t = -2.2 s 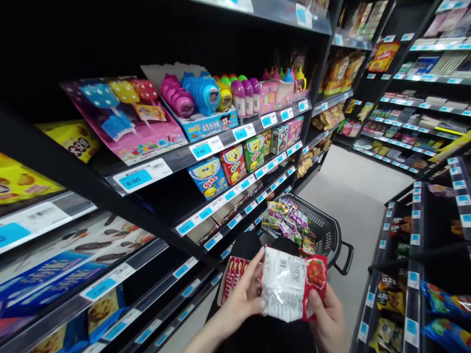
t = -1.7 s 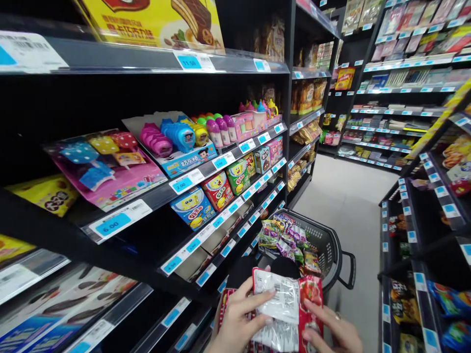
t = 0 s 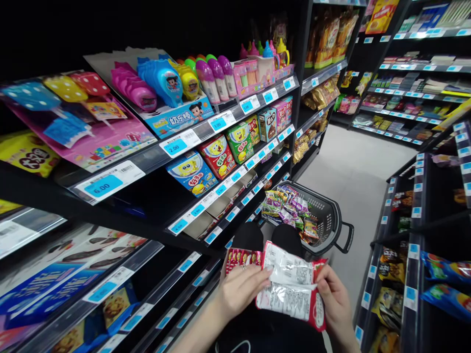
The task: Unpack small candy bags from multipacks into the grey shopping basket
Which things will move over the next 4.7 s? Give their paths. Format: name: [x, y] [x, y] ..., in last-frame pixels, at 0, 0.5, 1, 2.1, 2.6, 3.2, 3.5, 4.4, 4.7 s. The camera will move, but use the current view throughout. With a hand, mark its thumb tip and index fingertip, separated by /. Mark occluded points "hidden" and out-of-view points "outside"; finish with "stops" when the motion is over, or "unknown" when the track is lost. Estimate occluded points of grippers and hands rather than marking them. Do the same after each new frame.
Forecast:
red and white strawberry candy bag: [291, 285] [295, 303] [290, 296] [299, 268] [304, 266] [305, 279] [305, 279] [301, 272] [309, 276]
left hand: [265, 283]/[269, 274] [269, 279]/[272, 284] [270, 296]/[263, 278] [272, 261]/[264, 282] [270, 260]/[271, 280] [281, 270]/[274, 243] [287, 284]/[279, 273] [293, 309]/[289, 297] [259, 297]/[300, 286]

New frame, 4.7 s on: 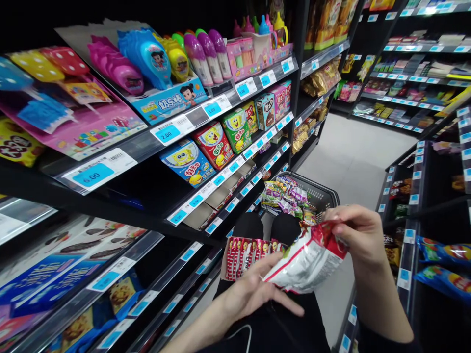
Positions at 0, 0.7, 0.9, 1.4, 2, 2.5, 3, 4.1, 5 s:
red and white strawberry candy bag: [309, 259] [325, 231] [309, 219] hidden hidden hidden hidden hidden hidden
red and white strawberry candy bag: hidden hidden hidden [284, 253] [285, 253] [272, 241] [287, 251] [285, 274] [285, 275]
left hand: [258, 280]/[299, 270] [267, 268]/[271, 260] [265, 269]/[270, 256] [279, 262]/[281, 270] [261, 251]/[268, 258] [262, 268]/[276, 240] [266, 257]/[268, 225] [262, 270]/[267, 264] [264, 260]/[264, 268]
right hand: [327, 226]/[329, 222] [336, 226]/[334, 227] [315, 217]/[316, 216] [314, 232]/[311, 235] [295, 262]/[294, 250] [279, 285]/[277, 260] [301, 243]/[303, 211] [312, 278]/[306, 266] [309, 291]/[307, 272]

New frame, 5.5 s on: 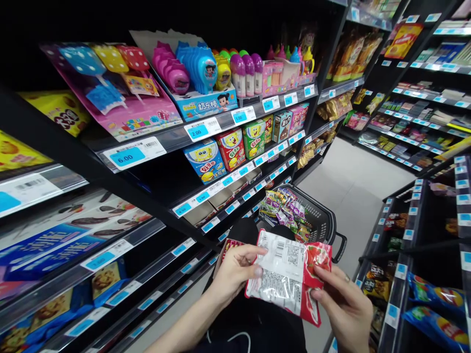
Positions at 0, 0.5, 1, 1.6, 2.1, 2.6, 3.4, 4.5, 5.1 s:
red and white strawberry candy bag: [288, 275] [291, 274] [289, 273] [283, 277] [284, 279] [281, 264] [287, 267] [303, 231] hidden
left hand: [264, 274]/[266, 255] [263, 259]/[264, 269] [268, 265]/[266, 273] [266, 258]/[255, 237] [255, 279]/[265, 258] [257, 253]/[249, 274] [255, 252]/[261, 247] [254, 269]/[256, 262] [262, 276]/[265, 261]
right hand: [312, 288]/[317, 270] [318, 277]/[316, 287] [310, 275]/[311, 289] [305, 269]/[311, 275] [318, 275]/[310, 279] [304, 264]/[301, 278] [324, 278]/[315, 263] unknown

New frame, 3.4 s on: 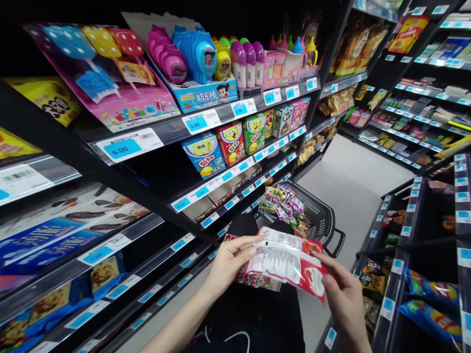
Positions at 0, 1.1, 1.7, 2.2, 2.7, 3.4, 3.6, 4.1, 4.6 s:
red and white strawberry candy bag: [287, 262] [302, 227] hidden hidden hidden hidden hidden hidden hidden
red and white strawberry candy bag: hidden hidden [272, 266] [278, 267] [286, 277] [299, 272] [298, 270] [298, 273] [298, 269]
left hand: [255, 247]/[261, 242] [253, 263]/[256, 257] [261, 270]/[264, 256] [284, 297]/[288, 272] [283, 279]/[283, 255] [283, 281]/[285, 248] [281, 277]/[282, 256] [279, 259]/[281, 267] [276, 281]/[272, 254]

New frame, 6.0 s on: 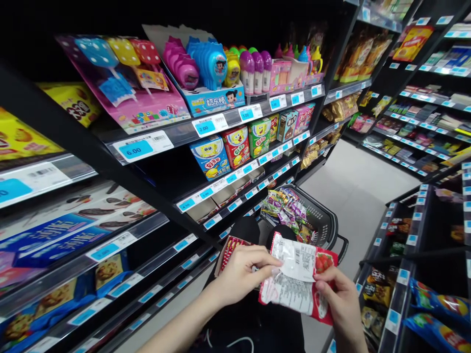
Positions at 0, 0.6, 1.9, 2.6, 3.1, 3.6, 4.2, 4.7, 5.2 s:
red and white strawberry candy bag: [297, 277] [299, 280] [298, 315] [297, 317] [308, 288] [298, 279] [315, 316] [303, 299] [302, 290]
left hand: [277, 270]/[281, 271] [276, 254]/[270, 267] [271, 280]/[265, 279] [263, 285]/[279, 279] [274, 259]/[276, 286] [273, 250]/[270, 274] [289, 320]/[296, 277] [289, 303]/[285, 263] [274, 258]/[270, 282]
right hand: [313, 279]/[316, 284] [319, 275]/[324, 297] [337, 306]/[347, 315] [332, 342]/[327, 312] [339, 291]/[326, 280] [327, 283]/[313, 284] [326, 307]/[319, 287] [312, 278]/[310, 268] [322, 276]/[318, 270]

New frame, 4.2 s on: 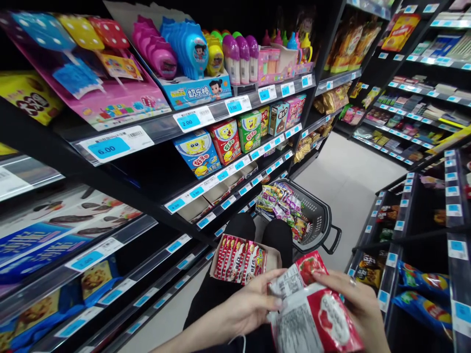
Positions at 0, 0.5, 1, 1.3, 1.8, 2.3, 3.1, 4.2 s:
red and white strawberry candy bag: [311, 309] [298, 293] [297, 284] [304, 279] [321, 273] hidden hidden hidden
red and white strawberry candy bag: hidden hidden hidden hidden hidden hidden [256, 263] [279, 275]
left hand: [285, 315]/[292, 272] [285, 298]/[280, 258] [268, 255]/[265, 279] [281, 258]/[274, 272] [261, 264]/[266, 261] [247, 260]/[252, 246] [250, 257]/[258, 239] [266, 279]/[268, 259]
right hand: [321, 300]/[314, 281] [307, 272]/[305, 262] [316, 269]/[313, 263] [320, 264]/[317, 260] [329, 265]/[326, 264] unknown

